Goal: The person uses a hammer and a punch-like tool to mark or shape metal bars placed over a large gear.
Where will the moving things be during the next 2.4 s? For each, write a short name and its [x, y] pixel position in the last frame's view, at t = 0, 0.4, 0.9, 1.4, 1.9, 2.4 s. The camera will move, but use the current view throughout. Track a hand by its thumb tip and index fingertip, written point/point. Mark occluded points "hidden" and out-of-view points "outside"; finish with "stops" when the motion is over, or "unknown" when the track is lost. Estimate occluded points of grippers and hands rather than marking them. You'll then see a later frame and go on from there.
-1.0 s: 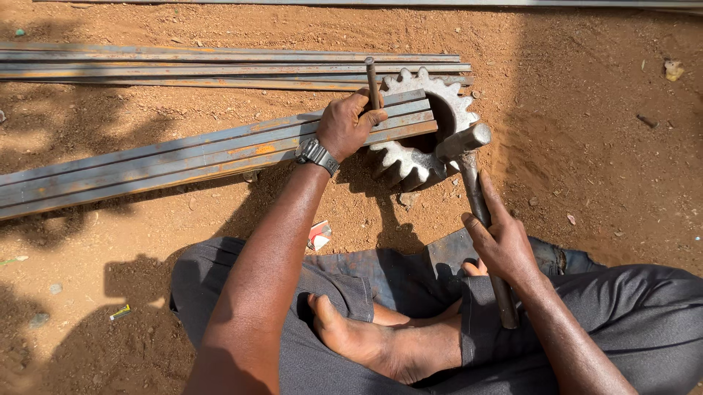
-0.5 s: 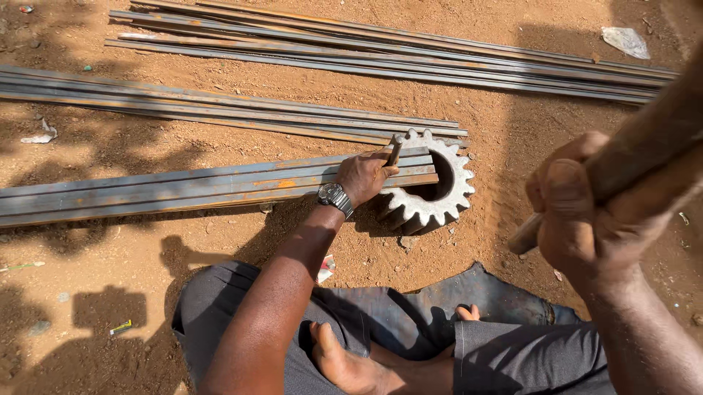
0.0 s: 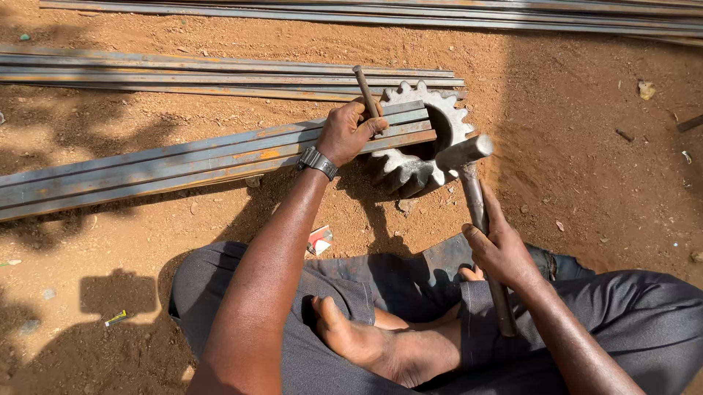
metal-handled hammer: [479, 217] [474, 220] [470, 219] [695, 83] [487, 184] [499, 190]
steel punch: [368, 99] [372, 101] [374, 105] [386, 119] [384, 108] [45, 219]
left hand: [387, 123]/[380, 117] [388, 128]/[380, 122] [390, 128]/[382, 123] [385, 138]/[386, 130] [387, 128]/[375, 129] [69, 191]/[68, 183]
right hand: [467, 226]/[488, 180] [460, 230]/[480, 186] [458, 230]/[479, 188] [561, 149]/[649, 55] [478, 197]/[495, 150] [485, 193]/[499, 163]

